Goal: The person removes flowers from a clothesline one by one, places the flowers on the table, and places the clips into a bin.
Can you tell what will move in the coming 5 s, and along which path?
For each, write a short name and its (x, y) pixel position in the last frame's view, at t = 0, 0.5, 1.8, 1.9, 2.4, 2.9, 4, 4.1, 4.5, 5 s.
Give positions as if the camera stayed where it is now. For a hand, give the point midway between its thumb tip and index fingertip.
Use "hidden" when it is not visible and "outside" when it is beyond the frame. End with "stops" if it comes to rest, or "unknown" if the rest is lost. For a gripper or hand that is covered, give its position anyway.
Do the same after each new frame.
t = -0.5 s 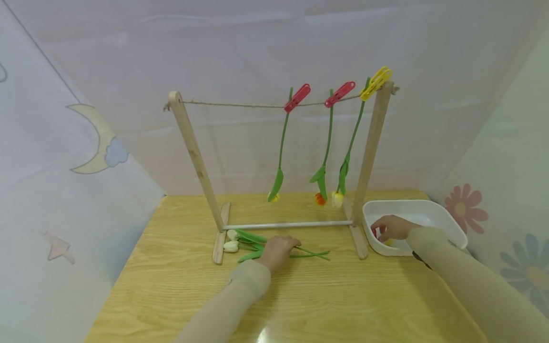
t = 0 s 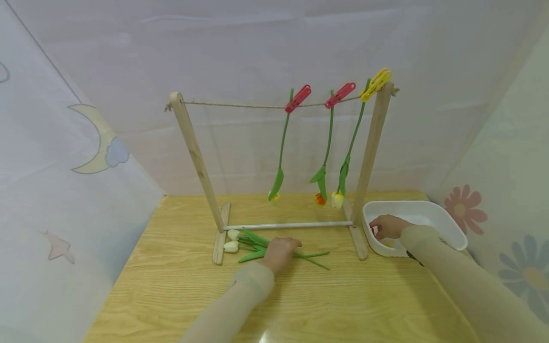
left hand: (301, 248) (296, 247) (271, 234) (270, 232) (272, 225) (272, 219) (273, 209) (274, 208) (278, 200) (280, 189)
right hand: (381, 235) (384, 233) (393, 229) (392, 228) (385, 221) (377, 216) (364, 201) (363, 200) (359, 193) (353, 184)

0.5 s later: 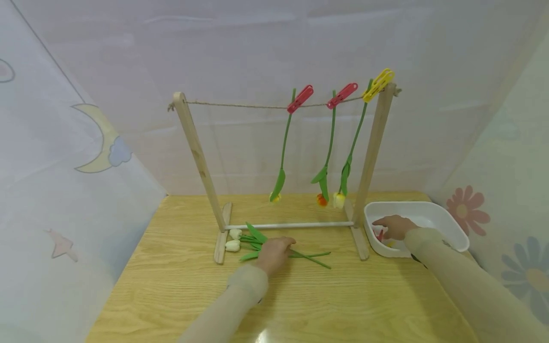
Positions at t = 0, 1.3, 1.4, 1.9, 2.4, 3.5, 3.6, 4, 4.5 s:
left hand: (298, 247) (272, 234) (271, 232) (273, 225) (273, 219) (275, 209) (275, 208) (279, 200) (282, 189)
right hand: (386, 234) (394, 229) (394, 229) (386, 221) (379, 217) (365, 201) (364, 200) (361, 193) (355, 184)

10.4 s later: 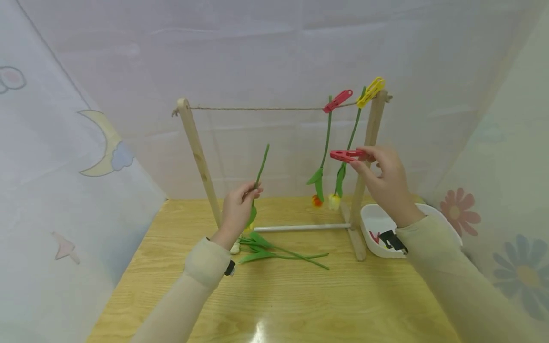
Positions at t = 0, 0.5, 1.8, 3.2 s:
yellow tulip with green stem: hidden (251, 192) (251, 211) (276, 232)
red clothespin: hidden (356, 168) (375, 187) (384, 199)

